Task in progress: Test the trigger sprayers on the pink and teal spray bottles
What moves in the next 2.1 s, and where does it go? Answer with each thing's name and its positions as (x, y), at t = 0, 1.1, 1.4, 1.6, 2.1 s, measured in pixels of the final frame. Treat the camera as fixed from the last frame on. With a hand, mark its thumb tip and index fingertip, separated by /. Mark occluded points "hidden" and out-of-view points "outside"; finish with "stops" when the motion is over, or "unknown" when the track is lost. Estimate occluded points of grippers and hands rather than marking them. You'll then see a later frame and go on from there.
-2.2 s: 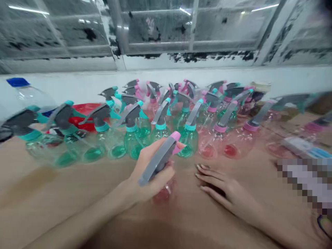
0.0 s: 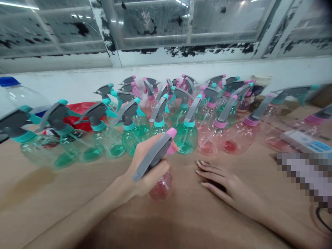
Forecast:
left hand: (164, 163)/(172, 159) (164, 162)/(180, 151) unknown
right hand: (205, 184)/(195, 173) (205, 184)/(195, 173) (206, 184)/(195, 173) (205, 184)/(195, 173) (192, 199)/(188, 169)

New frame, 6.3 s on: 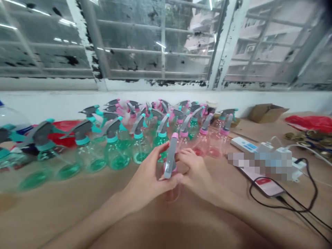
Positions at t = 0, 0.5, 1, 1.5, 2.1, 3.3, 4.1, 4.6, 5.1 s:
pink spray bottle with grey trigger head: (172, 174) (147, 184) (142, 190) (133, 184) (133, 179) stops
left hand: (180, 176)/(172, 145) (160, 179)/(157, 150) (148, 174)/(159, 158) (140, 171)/(151, 160) (139, 164)/(149, 148) (139, 168)/(148, 161) (139, 166)/(150, 149) (145, 164)/(151, 151) (139, 165)/(144, 162)
right hand: (167, 171)/(170, 171) (147, 180)/(153, 180) (172, 192)/(167, 182) (173, 189)/(167, 175) (174, 189)/(167, 177) stops

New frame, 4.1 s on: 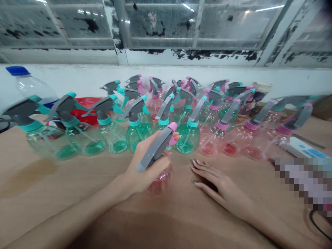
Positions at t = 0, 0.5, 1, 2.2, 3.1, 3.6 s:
left hand: (166, 158)/(181, 139) (173, 157)/(181, 141) (167, 158)/(173, 155) (166, 158)/(178, 146) (168, 157)/(171, 160) (166, 155)/(178, 142)

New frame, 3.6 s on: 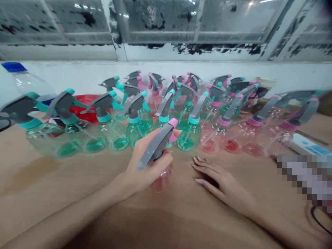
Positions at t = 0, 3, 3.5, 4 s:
pink spray bottle with grey trigger head: (158, 167) (293, 125) (296, 132) (296, 132)
right hand: (200, 181)/(193, 167) (281, 135)/(290, 125) (305, 143)/(312, 131) (142, 183)/(141, 175)

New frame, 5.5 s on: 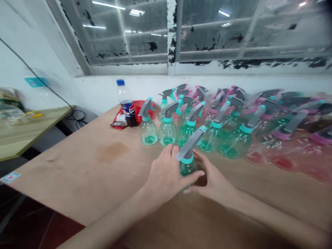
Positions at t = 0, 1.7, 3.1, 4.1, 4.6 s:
teal spray bottle with grey trigger head: (188, 166) (236, 161) hidden (236, 158) (236, 158)
left hand: (202, 173)/(186, 158) (233, 154)/(243, 145) unknown
right hand: (185, 189)/(191, 151) (233, 196)/(224, 165) (233, 189)/(224, 167) stops

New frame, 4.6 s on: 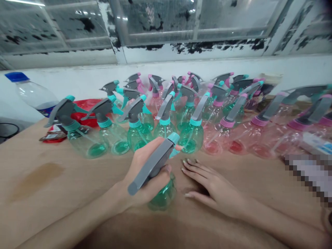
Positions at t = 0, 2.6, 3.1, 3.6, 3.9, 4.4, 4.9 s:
teal spray bottle with grey trigger head: (159, 183) (160, 180) (161, 178) (161, 177) (158, 180) (156, 186) (76, 213)
left hand: (167, 169)/(179, 157) (168, 167)/(178, 158) (172, 163)/(183, 148) (176, 166)/(173, 140) (171, 171)/(164, 144) (165, 181)/(162, 165) (66, 209)/(74, 188)
right hand: (188, 195)/(180, 169) (188, 196)/(181, 171) (187, 197)/(181, 171) (187, 196)/(181, 169) (187, 196)/(181, 171) (203, 197)/(194, 179) (152, 183)/(149, 172)

